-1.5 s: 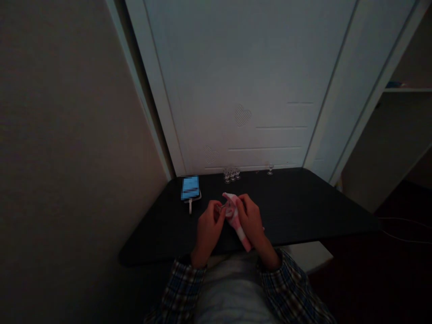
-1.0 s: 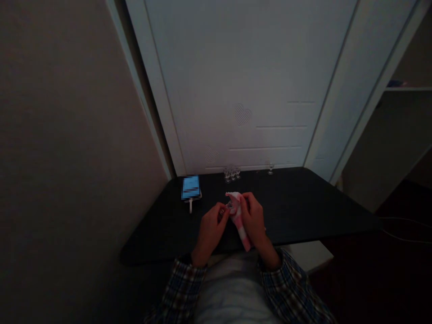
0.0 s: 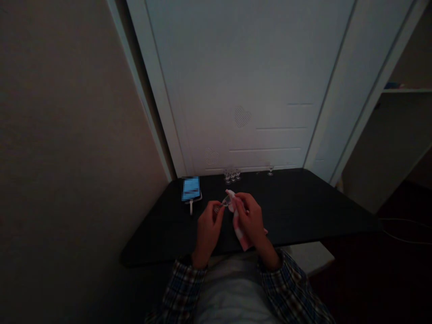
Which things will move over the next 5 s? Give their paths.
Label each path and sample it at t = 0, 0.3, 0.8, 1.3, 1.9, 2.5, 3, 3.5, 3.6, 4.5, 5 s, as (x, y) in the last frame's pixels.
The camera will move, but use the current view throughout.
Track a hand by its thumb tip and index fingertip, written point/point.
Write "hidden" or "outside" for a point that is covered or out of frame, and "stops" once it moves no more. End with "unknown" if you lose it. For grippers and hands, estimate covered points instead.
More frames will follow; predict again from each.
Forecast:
left hand: (224, 209)/(223, 207) (225, 209)/(224, 209) (223, 209)/(223, 207) (221, 209)/(220, 202) (222, 208)/(216, 196) (222, 209)/(220, 208) (224, 210)/(222, 201) (224, 210)/(229, 206) (224, 210)/(228, 206) (227, 212)/(226, 208) (226, 211)/(228, 205)
right hand: (240, 201)/(235, 198) (239, 201)/(233, 199) (235, 205)/(231, 199) (233, 207)/(229, 204) (230, 210)/(224, 204) (232, 209)/(226, 206) (233, 209)/(228, 206) (235, 206)/(230, 204) (234, 207)/(229, 204) (233, 208)/(229, 201) (233, 211)/(226, 205)

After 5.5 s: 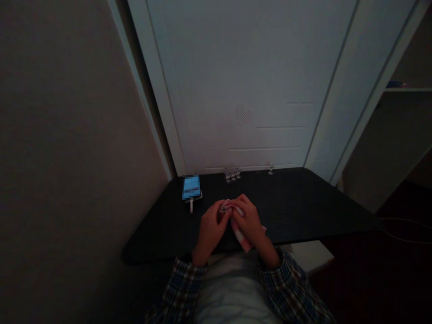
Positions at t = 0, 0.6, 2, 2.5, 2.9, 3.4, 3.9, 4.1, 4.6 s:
left hand: (228, 210)/(229, 202) (226, 210)/(223, 201) (222, 206)/(224, 198) (222, 209)/(223, 200) (220, 206)/(218, 196) (223, 208)/(224, 203) (220, 207)/(221, 201) (219, 207)/(222, 202) (219, 209)/(224, 204)
right hand: (233, 209)/(226, 204) (232, 210)/(225, 205) (240, 204)/(234, 200) (240, 203)/(232, 199) (237, 205)/(230, 200) stops

